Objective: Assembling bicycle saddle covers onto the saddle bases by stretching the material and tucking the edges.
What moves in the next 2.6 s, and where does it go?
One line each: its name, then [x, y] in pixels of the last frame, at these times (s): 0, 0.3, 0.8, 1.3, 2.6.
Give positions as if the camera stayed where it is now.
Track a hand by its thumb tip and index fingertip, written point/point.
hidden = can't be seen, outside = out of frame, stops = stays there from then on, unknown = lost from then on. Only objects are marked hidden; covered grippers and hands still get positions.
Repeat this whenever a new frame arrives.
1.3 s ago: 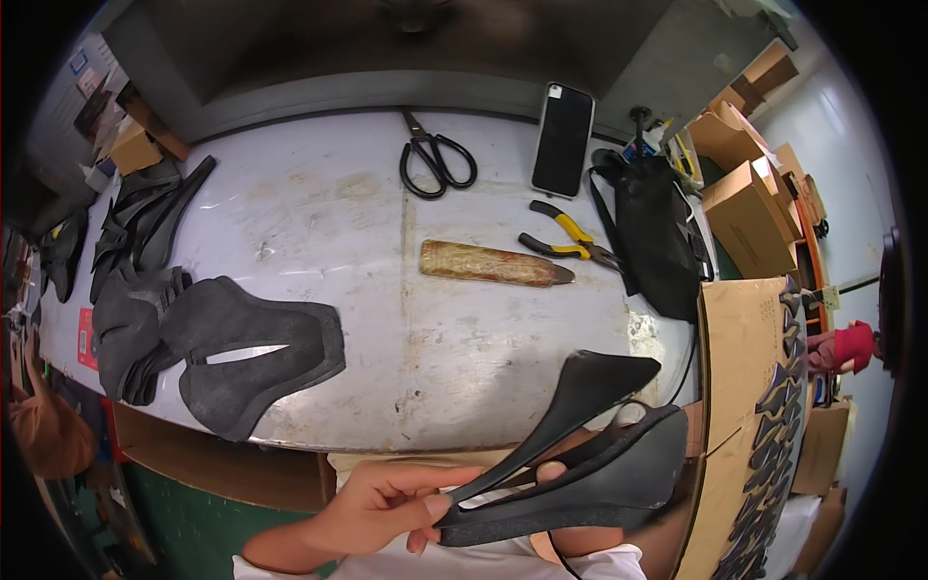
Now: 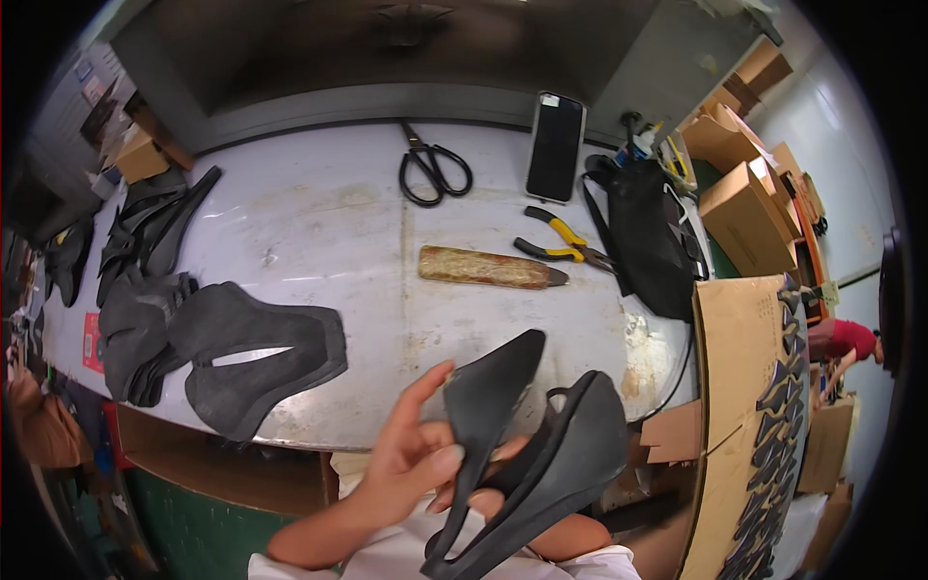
black bicycle saddle with cover: [548, 461] [535, 448] [538, 446] [495, 500] [455, 531]
left hand: [461, 453]/[447, 376] [470, 434]/[444, 363] [461, 443]/[427, 371] [453, 474]/[460, 403] [456, 524]/[470, 494]
right hand: [473, 502]/[488, 462] [464, 500]/[475, 472] [451, 500]/[461, 486] [508, 463]/[517, 454] [476, 535]/[502, 518]

